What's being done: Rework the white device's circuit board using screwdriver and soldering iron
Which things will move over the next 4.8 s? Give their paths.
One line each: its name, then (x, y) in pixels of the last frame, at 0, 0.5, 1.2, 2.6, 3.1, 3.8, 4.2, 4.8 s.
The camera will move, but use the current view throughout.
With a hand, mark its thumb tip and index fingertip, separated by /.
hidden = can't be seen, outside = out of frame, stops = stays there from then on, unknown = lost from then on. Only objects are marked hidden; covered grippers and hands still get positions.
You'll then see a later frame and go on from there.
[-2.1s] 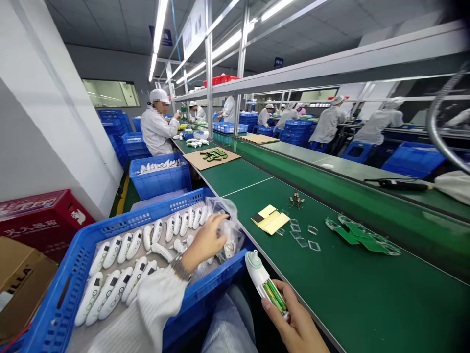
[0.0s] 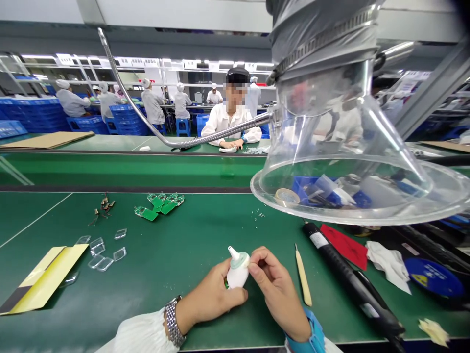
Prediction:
left hand: (245, 293)/(247, 278) (246, 298)/(245, 281) (244, 291)/(246, 275) (247, 288)/(246, 276) (260, 283)/(257, 267) (258, 285)/(252, 272) (253, 281)/(251, 266) (253, 281)/(250, 269)
right hand: (251, 261)/(251, 268) (252, 261)/(252, 269) (251, 258)/(250, 264) (250, 256)/(246, 236) (252, 247)/(253, 243) (255, 248)/(250, 243) (256, 250)/(249, 240) (251, 255)/(250, 240)

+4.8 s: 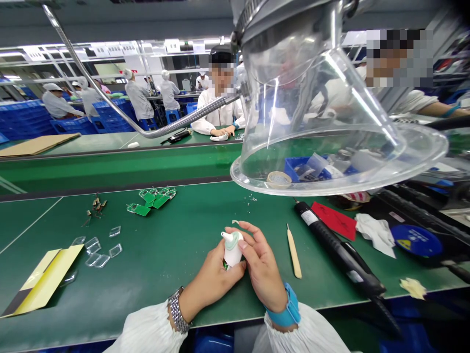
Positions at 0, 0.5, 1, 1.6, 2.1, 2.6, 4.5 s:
white device body with circuit board: (233, 250) (234, 252) (236, 252) (236, 252) (237, 253) (237, 256) (238, 235)
black electric screwdriver: (336, 247) (336, 247) (336, 247) (336, 247) (336, 247) (336, 247) (346, 249)
left hand: (245, 262)/(243, 251) (246, 267)/(246, 254) (247, 269)/(242, 260) (246, 268)/(244, 259) (247, 269)/(246, 260) (247, 269)/(246, 261) (247, 229)/(240, 218)
right hand: (240, 238)/(240, 225) (240, 233)/(246, 228) (253, 224)/(250, 226) (243, 231)/(243, 237) (245, 229)/(245, 236) (240, 235)/(243, 231) (432, 291)/(324, 216)

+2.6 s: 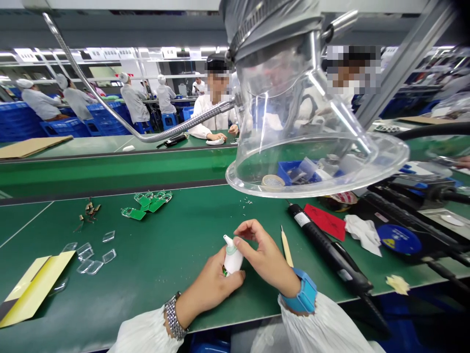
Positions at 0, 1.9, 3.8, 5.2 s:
white device body with circuit board: (233, 258) (234, 237) (238, 235) (257, 254)
black electric screwdriver: (326, 249) (335, 247) hidden (318, 248)
left hand: (243, 270)/(242, 263) (243, 231)/(236, 221) (256, 232)/(247, 224) (278, 287)/(272, 272)
right hand: (236, 237)/(238, 233) (403, 280)/(313, 216) unknown

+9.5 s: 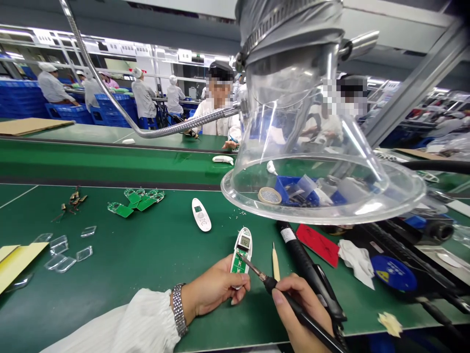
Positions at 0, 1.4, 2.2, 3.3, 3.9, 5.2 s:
black soldering iron: (290, 302) (280, 306) (363, 260) (304, 306) (297, 305) (307, 301)
left hand: (254, 277)/(245, 270) (254, 272)/(246, 263) (230, 239)/(247, 251) (238, 242)/(246, 247) (240, 244)/(247, 246) (241, 245)/(249, 246)
right hand: (275, 288)/(276, 293) (267, 290)/(267, 298) (341, 239)/(348, 238) (285, 280)/(284, 283) (279, 281)/(278, 284) (287, 278)/(285, 284)

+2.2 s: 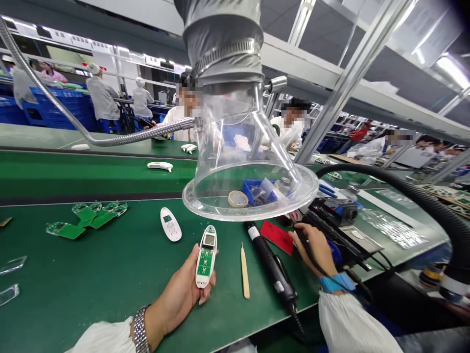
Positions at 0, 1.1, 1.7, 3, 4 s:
black soldering iron: (305, 245) (255, 293) (248, 294) (257, 288) (453, 260)
left hand: (200, 245)/(218, 255) (207, 247)/(216, 251) (209, 249)/(217, 249) (210, 250)/(219, 249) (204, 250)/(204, 245)
right hand: (292, 231)/(298, 229) (249, 275)/(249, 279) (244, 277)/(244, 280) (251, 273)/(250, 280) (400, 233)/(408, 238)

